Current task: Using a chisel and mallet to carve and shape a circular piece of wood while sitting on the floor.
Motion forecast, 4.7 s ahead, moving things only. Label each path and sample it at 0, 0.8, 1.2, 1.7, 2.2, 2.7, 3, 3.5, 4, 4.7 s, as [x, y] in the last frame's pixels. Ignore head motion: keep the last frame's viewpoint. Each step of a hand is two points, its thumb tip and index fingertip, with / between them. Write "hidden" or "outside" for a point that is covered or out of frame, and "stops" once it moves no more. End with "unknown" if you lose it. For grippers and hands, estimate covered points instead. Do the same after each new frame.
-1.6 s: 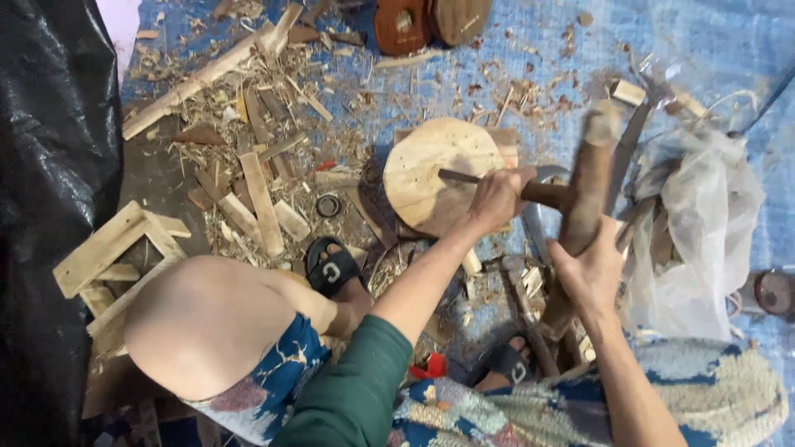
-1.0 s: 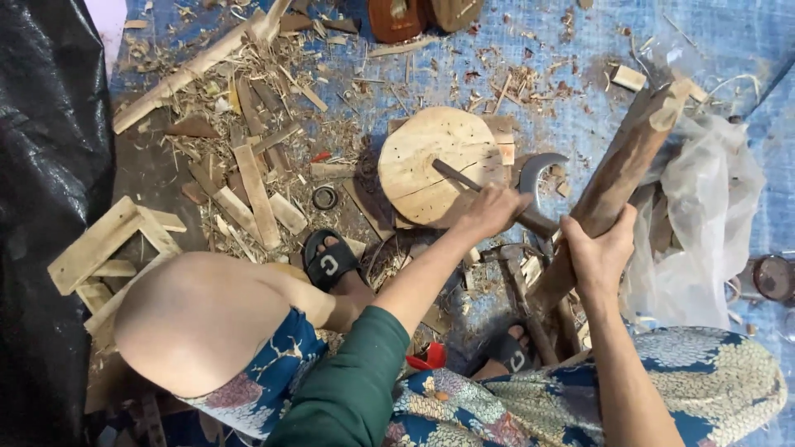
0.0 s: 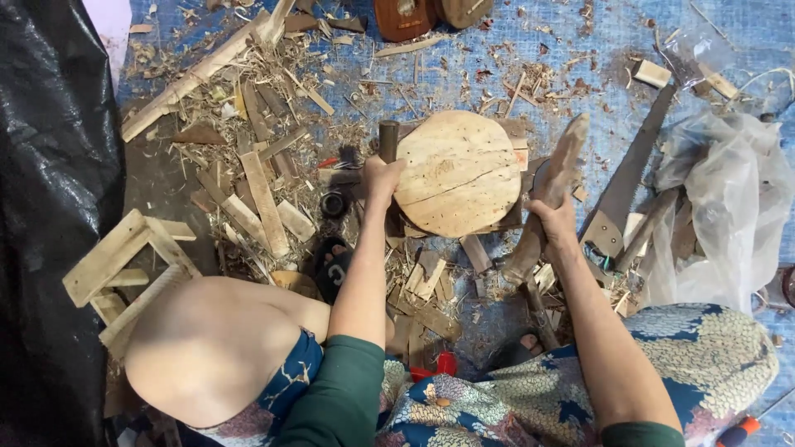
wooden-handled chisel: [388, 161] [505, 147] [535, 184] [537, 177] [535, 170] [532, 157] [526, 159] [526, 156] [537, 177] [535, 189]
wooden club mallet: [549, 199] [568, 232] [599, 238] [590, 247] [585, 248] [684, 202] [684, 180] [608, 195] [683, 249] [633, 269]
round wooden disc: [456, 173] [507, 193] stops
left hand: [403, 164]/[397, 167] [538, 133]/[534, 126] [570, 192]/[576, 177] [558, 183]/[569, 171] [563, 172]/[569, 165] [563, 160]/[554, 156] [559, 158]/[549, 158] [555, 166]/[555, 149] [567, 180]/[563, 177] [563, 196]/[569, 183]
right hand: [518, 203]/[540, 190] [547, 221]/[581, 231] [585, 224]/[604, 234] [572, 239]/[594, 244] [568, 243]/[589, 245] [600, 232]/[715, 207] [607, 218]/[735, 189] [568, 227]/[627, 163] [620, 266]/[726, 262] [582, 267]/[662, 272]

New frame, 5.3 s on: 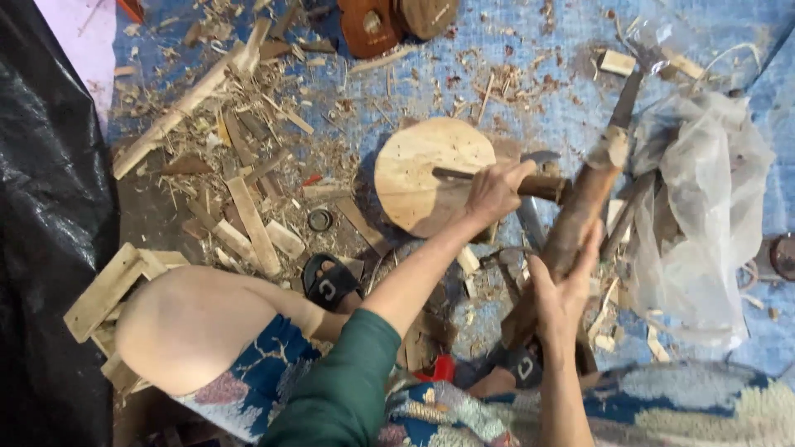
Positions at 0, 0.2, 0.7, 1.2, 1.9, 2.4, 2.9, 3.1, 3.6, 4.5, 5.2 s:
wooden-handled chisel: [503, 181] [500, 184] [488, 196] [469, 176] [399, 170] [348, 180] [389, 150] [421, 136] [502, 210] [502, 195] [501, 185]
wooden club mallet: [569, 236] [649, 269] [553, 243] [570, 245] [560, 247] stops
round wooden disc: [436, 176] [436, 176] [436, 176] [436, 176] [436, 176] [424, 179] [451, 184] [430, 191] stops
left hand: [521, 185]/[531, 172] [533, 173]/[525, 177] [502, 195]/[517, 189] [499, 170]/[504, 172] [392, 139]/[393, 144] [353, 148]/[344, 157] [414, 123]/[401, 125] [456, 117]/[439, 119] [549, 216]/[528, 218] [548, 210]/[530, 197] [544, 192]/[529, 185]
right hand: [527, 257]/[600, 222] [589, 259]/[689, 280] [516, 261]/[580, 226] [532, 252]/[605, 240] [532, 250]/[592, 236] [532, 252]/[589, 240] [533, 252]/[593, 241] [533, 252]/[592, 239] [538, 251]/[600, 242] [533, 256]/[591, 245] [531, 256]/[591, 245]

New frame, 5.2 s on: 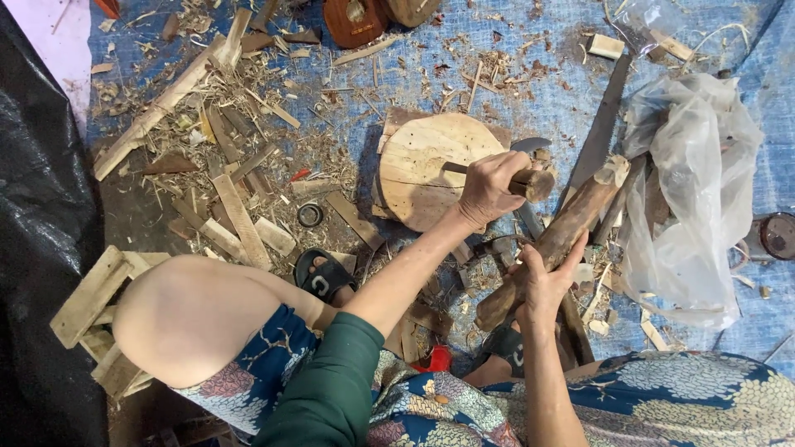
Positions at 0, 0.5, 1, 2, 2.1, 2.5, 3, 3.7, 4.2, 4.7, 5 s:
wooden-handled chisel: [497, 176] [499, 178] [498, 172] [482, 166] [480, 168] [480, 168] [483, 171] [484, 208] [483, 185] stops
wooden club mallet: [555, 241] [554, 241] [552, 241] [542, 209] [535, 203] [564, 201] [559, 219] [485, 241] stops
left hand: [541, 182]/[525, 176] [539, 184]/[531, 174] [534, 174]/[528, 168] [509, 152]/[499, 165] [506, 155]/[494, 168] [504, 155]/[497, 165] [517, 167]/[506, 164] [511, 224]/[514, 218] [510, 191]/[512, 181] [512, 190]/[516, 181] [515, 182]/[513, 172]
right hand: [529, 247]/[588, 234] [527, 246]/[586, 232] [525, 245]/[584, 231] [520, 242]/[563, 191] [506, 246]/[564, 184] [511, 234]/[597, 183] [521, 230]/[594, 193] [474, 257]/[490, 239] [473, 263]/[495, 220] stops

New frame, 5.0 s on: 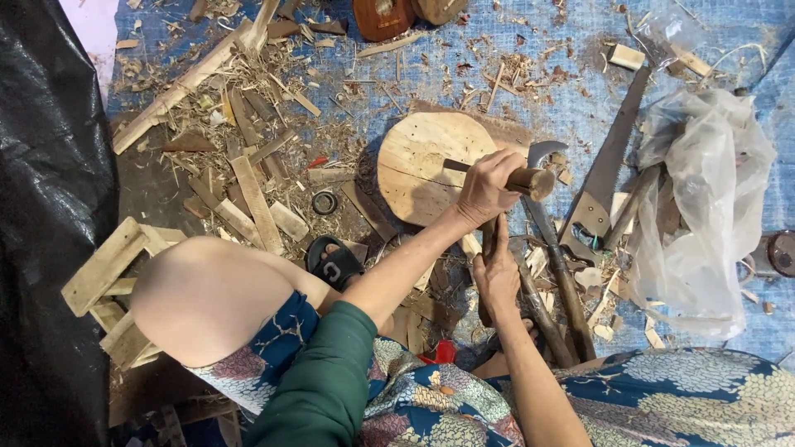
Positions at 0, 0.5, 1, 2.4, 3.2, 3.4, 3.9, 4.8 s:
wooden-handled chisel: [497, 175] [491, 148] [492, 147] [499, 179] [490, 175] [496, 182] [485, 173] [483, 174]
wooden club mallet: [492, 240] [489, 238] [637, 173] [483, 235] stops
left hand: [527, 179]/[526, 169] [522, 143]/[514, 140] [527, 142]/[515, 141] [526, 186]/[530, 171] [530, 173]/[528, 166] [530, 193]/[542, 173] [525, 176]/[531, 161] [524, 177]/[517, 167]
right hand: [479, 259]/[503, 217] [480, 260]/[501, 218] [573, 214]/[673, 186] [469, 256]/[494, 213] [473, 253]/[488, 221] [471, 248]/[487, 223] [474, 255]/[495, 215] [475, 255]/[496, 213]

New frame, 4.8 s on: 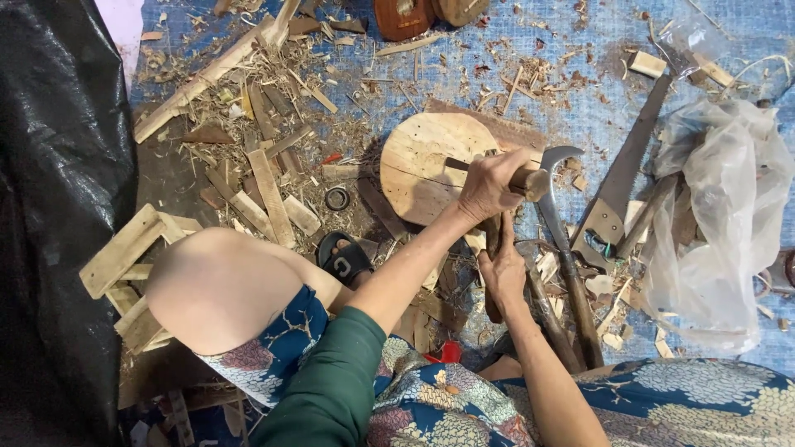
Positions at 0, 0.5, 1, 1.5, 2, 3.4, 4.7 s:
wooden-handled chisel: [497, 175] [498, 186] [496, 186] [492, 182] [492, 168] [475, 153] [477, 163]
wooden club mallet: [494, 236] [494, 236] [494, 234] [494, 236] [498, 236] [602, 173] [646, 219]
left hand: [539, 180]/[532, 170] [535, 202]/[531, 186] [529, 205]/[525, 189] [530, 193]/[521, 182] [526, 175]/[525, 163] [507, 147]/[508, 142] [506, 161]/[500, 159]
right hand: [484, 256]/[508, 215] [483, 255]/[504, 221] [483, 256]/[506, 217] [484, 257]/[507, 216] [485, 253]/[516, 210] [534, 224]/[623, 193] [565, 225]/[682, 240]

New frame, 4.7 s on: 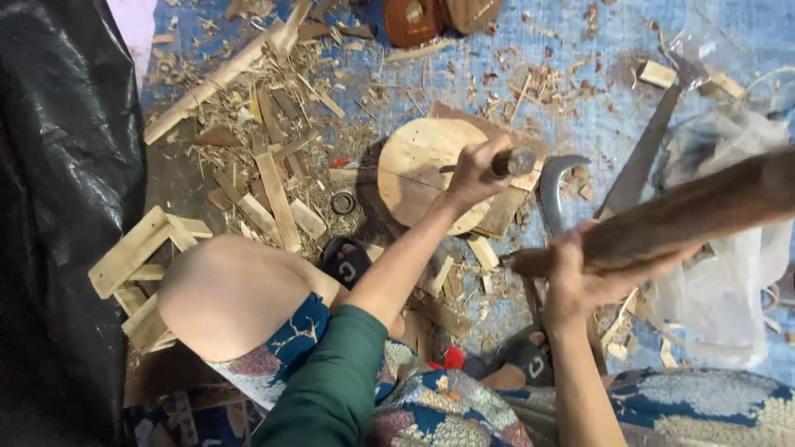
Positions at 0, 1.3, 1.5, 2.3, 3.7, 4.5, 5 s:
wooden-handled chisel: [487, 165] [489, 177] [411, 122] [425, 185] [419, 164] [436, 153] [478, 179]
wooden club mallet: [658, 226] [491, 234] [493, 232] [524, 229] [526, 206] [518, 208] [503, 214]
round wooden disc: [436, 176] [436, 176] [436, 176] [477, 181] stops
left hand: [516, 164]/[510, 162] [524, 182]/[529, 175] [440, 91]/[432, 88] [421, 148]/[413, 154] [435, 135]/[431, 133] [466, 116]/[449, 118] [515, 166]/[506, 170]
right hand: [576, 230]/[695, 249] [484, 255]/[507, 215] [484, 259]/[508, 217] [504, 236]/[522, 224] [506, 229]/[537, 203] [496, 227]/[527, 202] [478, 235]/[508, 208]

